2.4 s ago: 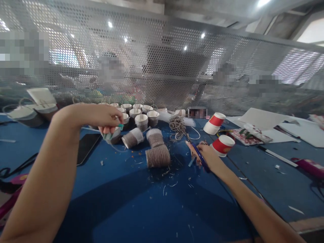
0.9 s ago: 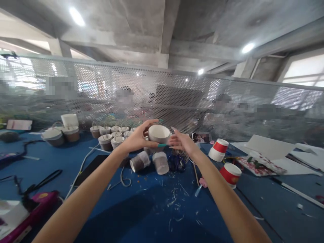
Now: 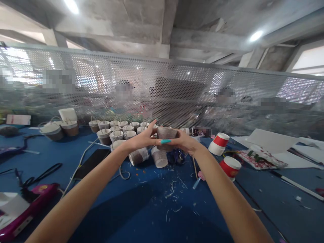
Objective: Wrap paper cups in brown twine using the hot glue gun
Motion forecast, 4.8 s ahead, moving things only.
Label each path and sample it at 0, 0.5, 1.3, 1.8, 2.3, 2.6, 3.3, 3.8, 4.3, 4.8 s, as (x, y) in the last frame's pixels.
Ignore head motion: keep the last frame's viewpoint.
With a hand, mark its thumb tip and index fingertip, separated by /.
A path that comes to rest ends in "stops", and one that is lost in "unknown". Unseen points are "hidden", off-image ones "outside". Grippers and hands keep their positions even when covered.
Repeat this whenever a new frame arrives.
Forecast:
brown twine-wrapped paper cup: (167, 138) (175, 142) (182, 139) (184, 139) (172, 144) (168, 146) (163, 149) stops
twine-wrapped cup with white band and handle: (139, 156) (139, 156) (139, 156) (137, 162) (147, 169) (146, 173) (145, 172) (150, 174) (148, 179) (157, 175)
twine-wrapped cup with white band: (159, 158) (159, 155) (198, 159) stops
pink hot glue gun: (201, 175) (201, 175) (201, 175) (201, 175) (201, 175) (201, 175) (201, 175) (208, 177) (220, 170) (194, 176)
left hand: (163, 142)/(159, 119) (153, 165)/(162, 145) (163, 171)/(169, 157) (144, 157)/(143, 144) (136, 158)/(153, 148) (139, 160)/(155, 148) (145, 156)/(158, 141) (156, 167)/(160, 151) (152, 179)/(160, 158) (153, 179)/(160, 159)
right hand: (165, 143)/(161, 133) (170, 143)/(169, 138) (177, 139)/(176, 134) (178, 141)/(181, 134) (166, 149)/(171, 136) (164, 152)/(171, 138) (170, 139)/(176, 132) (212, 184)/(214, 177) (223, 168)/(226, 176) (199, 181)/(195, 181)

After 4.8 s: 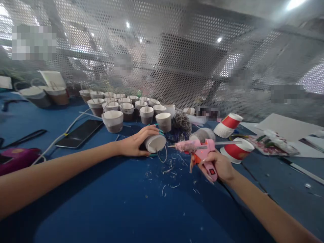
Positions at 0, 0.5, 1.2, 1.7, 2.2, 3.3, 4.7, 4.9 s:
twine-wrapped cup with white band and handle: (154, 142) (155, 143) (156, 145) (157, 148) (159, 145) (155, 141) (153, 142) (153, 143)
pink hot glue gun: (201, 151) (200, 152) (190, 158) (185, 158) (185, 157) (183, 158) stops
left hand: (150, 154)/(159, 133) (160, 165)/(158, 133) (159, 174)/(165, 136) (162, 171)/(168, 147) (159, 175)/(159, 143) (157, 165)/(154, 170) (158, 167)/(164, 142) (158, 166)/(164, 141)
right hand: (204, 159)/(199, 159) (199, 159)/(193, 160) (182, 167)/(180, 169) (179, 167)/(181, 174) (178, 165)/(179, 171) (175, 166)/(175, 167) stops

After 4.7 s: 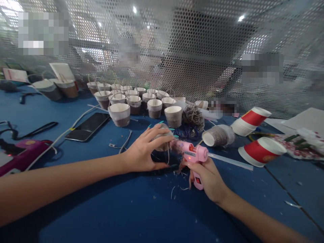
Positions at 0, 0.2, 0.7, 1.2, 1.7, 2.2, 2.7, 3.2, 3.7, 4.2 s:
right hand: (185, 162)/(186, 166) (184, 164)/(186, 168) (186, 165)/(187, 169) (185, 163)/(188, 169) (185, 162)/(191, 168) (185, 163)/(189, 171) (186, 163)/(193, 171) (187, 164)/(195, 171) stops

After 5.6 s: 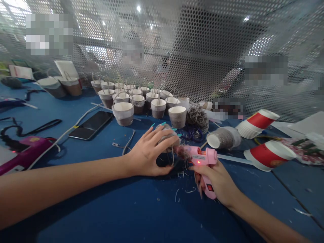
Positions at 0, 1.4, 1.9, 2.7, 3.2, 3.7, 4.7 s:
pink hot glue gun: (202, 158) (203, 159) (204, 161) (222, 166) (266, 177) (255, 183) (271, 190)
left hand: (169, 164)/(177, 138) (170, 166)/(178, 139) (171, 166)/(178, 138) (174, 173)/(179, 135) (154, 162)/(178, 135) (154, 142)/(169, 129) (161, 158)/(170, 126)
right hand: (190, 166)/(197, 176) (191, 167)/(198, 173) (190, 165)/(191, 168) (210, 173)/(212, 182) (260, 180)/(267, 185) (248, 178)/(268, 185) (201, 149)/(201, 156)

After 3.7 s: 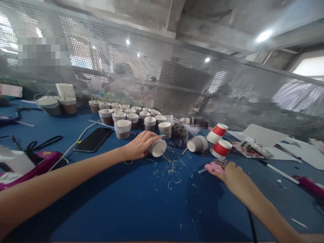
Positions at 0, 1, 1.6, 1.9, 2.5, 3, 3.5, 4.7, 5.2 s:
twine-wrapped cup with white band and handle: (156, 146) (159, 150) (164, 156) stops
left hand: (150, 150)/(161, 139) (156, 161)/(162, 136) (159, 167)/(166, 140) stops
right hand: (215, 170)/(226, 172) (182, 149)/(183, 155) (178, 155)/(181, 160) stops

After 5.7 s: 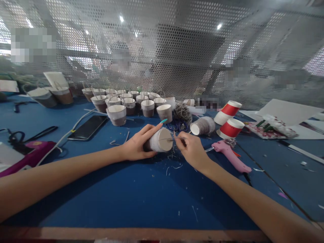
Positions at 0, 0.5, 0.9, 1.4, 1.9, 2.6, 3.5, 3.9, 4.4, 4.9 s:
twine-wrapped cup with white band and handle: (160, 140) (160, 141) (161, 140) (159, 139) (150, 128) (145, 120) (141, 115) stops
twine-wrapped cup with white band: (202, 126) (202, 126) (202, 126) (202, 126) (202, 126) (202, 126) (202, 126) (202, 126) (200, 125) (192, 120)
left hand: (156, 152)/(164, 124) (156, 152)/(166, 127) (156, 152)/(166, 128) (156, 151)/(162, 125) (152, 132)/(150, 120) (149, 129)/(142, 113) (132, 122)/(146, 110) (135, 121)/(142, 112) (133, 123)/(141, 106) (138, 124)/(142, 110)
right hand: (176, 138)/(182, 145) (176, 138)/(183, 146) (176, 138)/(181, 145) (174, 138)/(179, 140) (179, 132)/(181, 144) (179, 132)/(178, 146) (175, 136)/(179, 149) (182, 132)/(184, 142) (194, 130)/(212, 117) (190, 127)/(199, 110)

